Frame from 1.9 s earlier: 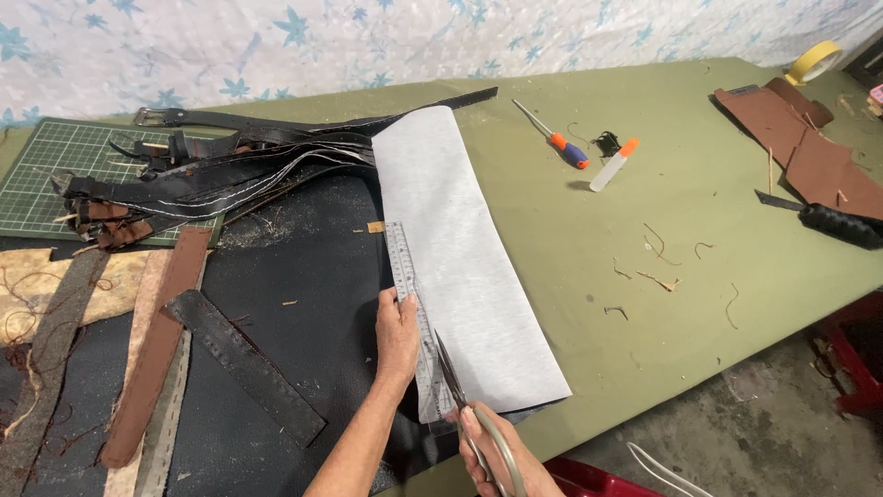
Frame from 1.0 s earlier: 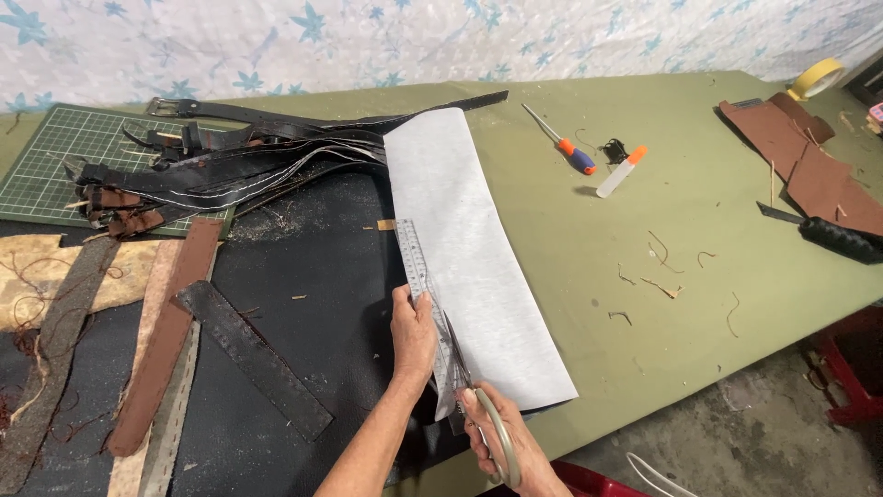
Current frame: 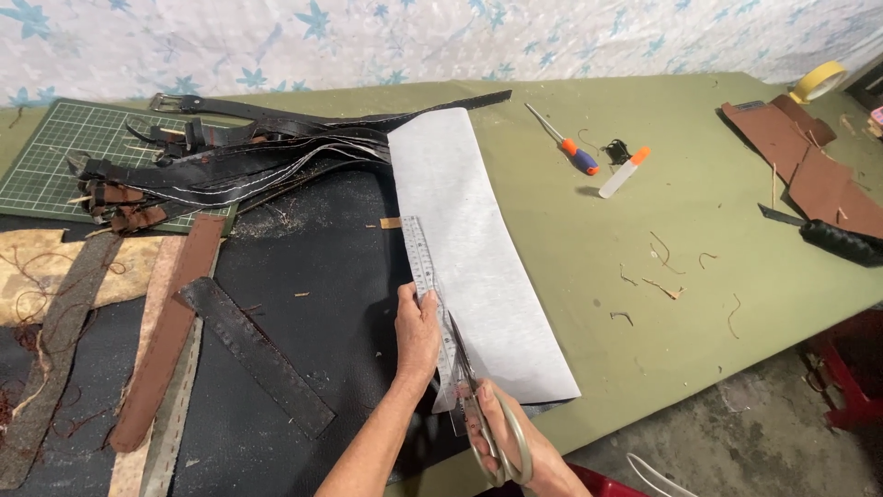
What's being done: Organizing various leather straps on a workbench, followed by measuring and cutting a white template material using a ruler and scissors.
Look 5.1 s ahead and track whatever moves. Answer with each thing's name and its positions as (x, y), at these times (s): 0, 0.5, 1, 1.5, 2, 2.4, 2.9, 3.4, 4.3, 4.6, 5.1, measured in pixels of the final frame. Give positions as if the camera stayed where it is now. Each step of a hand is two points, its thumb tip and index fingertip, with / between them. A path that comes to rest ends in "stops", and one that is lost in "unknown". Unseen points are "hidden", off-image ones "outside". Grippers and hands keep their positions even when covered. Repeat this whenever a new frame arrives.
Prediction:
large metal scissors: (477, 398) (480, 393) (480, 392) (482, 383) (484, 379) (486, 384) (485, 384) (487, 383) (485, 384) (484, 370) (484, 376)
right hand: (480, 379)/(453, 407) (481, 368)/(457, 399) (474, 368)/(457, 402) (484, 362)/(458, 390) (484, 354)/(477, 402) (485, 367)/(473, 401) (476, 366)/(465, 394) (483, 366)/(476, 405) (482, 358)/(469, 393) (480, 349)/(485, 376) (466, 354)/(478, 386)

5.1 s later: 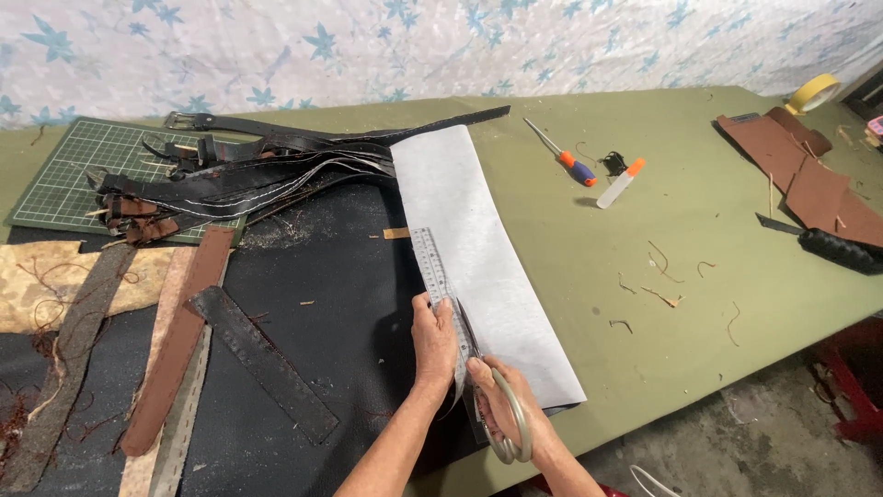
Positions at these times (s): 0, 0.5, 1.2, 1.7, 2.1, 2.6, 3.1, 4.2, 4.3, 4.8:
large metal scissors: (484, 380) (482, 367) (483, 373) (482, 361) (481, 361) (483, 356) (480, 351) (479, 343) stops
right hand: (466, 358)/(478, 390) (477, 341)/(480, 375) (465, 347)/(472, 381) (475, 335)/(471, 371) (467, 335)/(476, 371) (477, 327)/(474, 364) (468, 323)/(461, 353) (472, 314)/(465, 344) (473, 310)/(460, 340) (463, 314)/(465, 345)

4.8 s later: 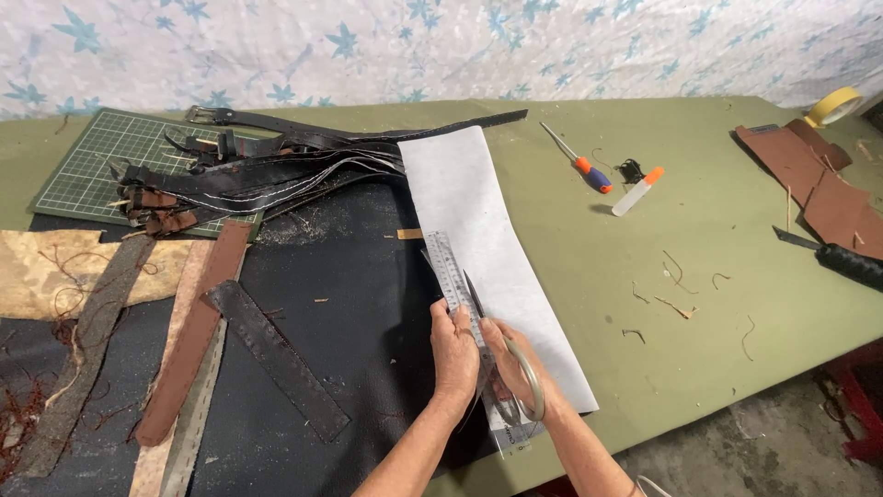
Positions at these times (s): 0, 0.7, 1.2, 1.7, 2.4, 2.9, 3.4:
large metal scissors: (493, 348) (506, 364) (580, 380) (566, 340) stops
clear plastic ruler: (462, 312) (473, 318) (456, 328) (461, 324) (465, 322) (469, 331) hidden
left hand: (460, 307)/(461, 304) (468, 312)/(464, 309) (450, 311)/(449, 307) (456, 312)/(451, 309) (457, 311)/(456, 310) (447, 258)/(453, 269) (428, 229)/(428, 232)
right hand: (480, 318)/(479, 349) (506, 347)/(483, 360) (565, 379)/(567, 362) (559, 344)/(579, 318) (476, 373)/(496, 397) (481, 388)/(485, 394) unknown

